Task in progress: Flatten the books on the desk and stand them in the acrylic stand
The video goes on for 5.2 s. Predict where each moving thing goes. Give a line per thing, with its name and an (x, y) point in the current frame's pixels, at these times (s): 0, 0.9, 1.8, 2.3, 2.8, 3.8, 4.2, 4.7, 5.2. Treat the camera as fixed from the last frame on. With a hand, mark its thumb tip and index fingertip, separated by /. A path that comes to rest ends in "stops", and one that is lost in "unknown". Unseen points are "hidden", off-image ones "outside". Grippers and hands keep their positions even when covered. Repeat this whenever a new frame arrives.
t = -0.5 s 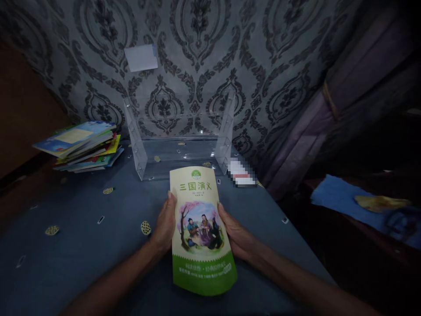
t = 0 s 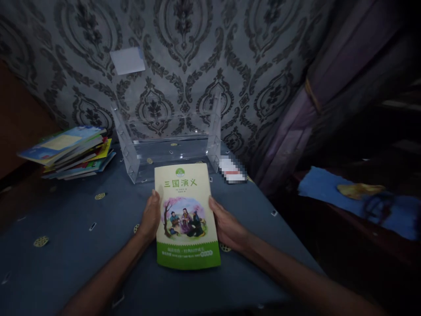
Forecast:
cream and green illustrated book: (185, 214) (186, 207) (177, 202) (196, 223) stops
left hand: (156, 187)/(167, 190) (182, 210)/(173, 202) (182, 211)/(181, 206) (176, 205)/(182, 192) (170, 204)/(181, 192) (175, 207)/(176, 203) (173, 207)/(176, 199) (173, 208)/(176, 200) (209, 265)/(204, 226)
right hand: (205, 194)/(189, 194) (210, 212)/(197, 195) (206, 213)/(198, 198) (206, 207)/(195, 195) (207, 208)/(195, 198) (174, 203)/(159, 194) (180, 198)/(171, 191) (199, 194)/(189, 187) (204, 190)/(196, 184)

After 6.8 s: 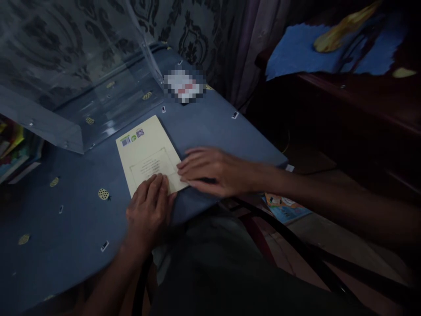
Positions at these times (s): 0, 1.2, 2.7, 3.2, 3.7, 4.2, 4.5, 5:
cream and green illustrated book: (149, 159) (144, 168) (142, 175) stops
left hand: (172, 190)/(171, 177) (129, 168)/(134, 163) (130, 170)/(137, 160) (130, 170)/(136, 160) (164, 155)/(173, 148) (162, 153)/(178, 144) (165, 160)/(184, 152) (170, 177)/(190, 171)
right hand: (187, 182)/(180, 186) (126, 219)/(111, 217) (187, 192)/(176, 195) (181, 184)/(167, 179) (183, 142)/(164, 130) (185, 141)/(166, 135) (186, 141)/(166, 138) (189, 143)/(167, 146)

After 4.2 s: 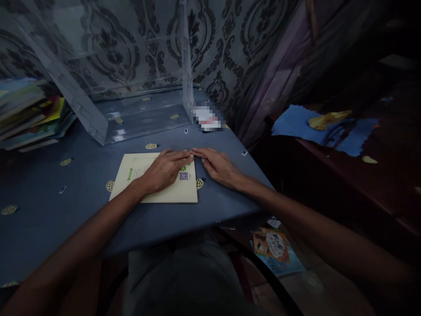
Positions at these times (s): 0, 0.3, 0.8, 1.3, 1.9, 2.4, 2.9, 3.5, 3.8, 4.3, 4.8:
left hand: (179, 164)/(194, 161) (181, 170)/(198, 169) (183, 186)/(201, 186) (172, 202)/(199, 201) (184, 221)/(193, 203) (162, 224)/(170, 204) (116, 221)/(126, 201) (117, 219)/(124, 203) (112, 220)/(125, 203) (115, 221)/(125, 199) (132, 212)/(131, 199)
right hand: (201, 160)/(187, 150) (202, 160)/(185, 152) (203, 163)/(184, 159) (208, 176)/(187, 171) (210, 212)/(189, 200) (207, 211)/(187, 202) (203, 212)/(184, 201) (114, 233)/(97, 205) (117, 207)/(108, 192) (127, 173)/(121, 161) (138, 170)/(133, 156)

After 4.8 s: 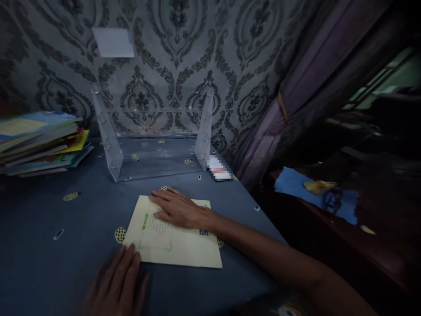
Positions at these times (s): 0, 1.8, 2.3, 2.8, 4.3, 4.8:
cream and green illustrated book: (174, 230) (106, 225) (117, 236) (158, 201) (180, 173) (182, 175)
right hand: (153, 216)/(147, 198) (126, 225)/(136, 200) (113, 227)/(85, 187) (183, 172)/(184, 147) (198, 186)/(193, 179) (206, 180)/(196, 170)

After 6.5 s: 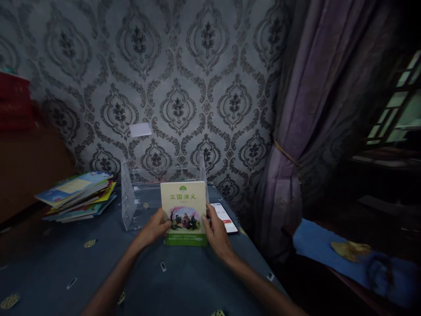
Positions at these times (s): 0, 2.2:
cream and green illustrated book: (184, 213) (188, 127)
left hand: (172, 222)/(171, 214) (170, 141)/(166, 129)
right hand: (203, 215)/(201, 202) (204, 133)/(201, 126)

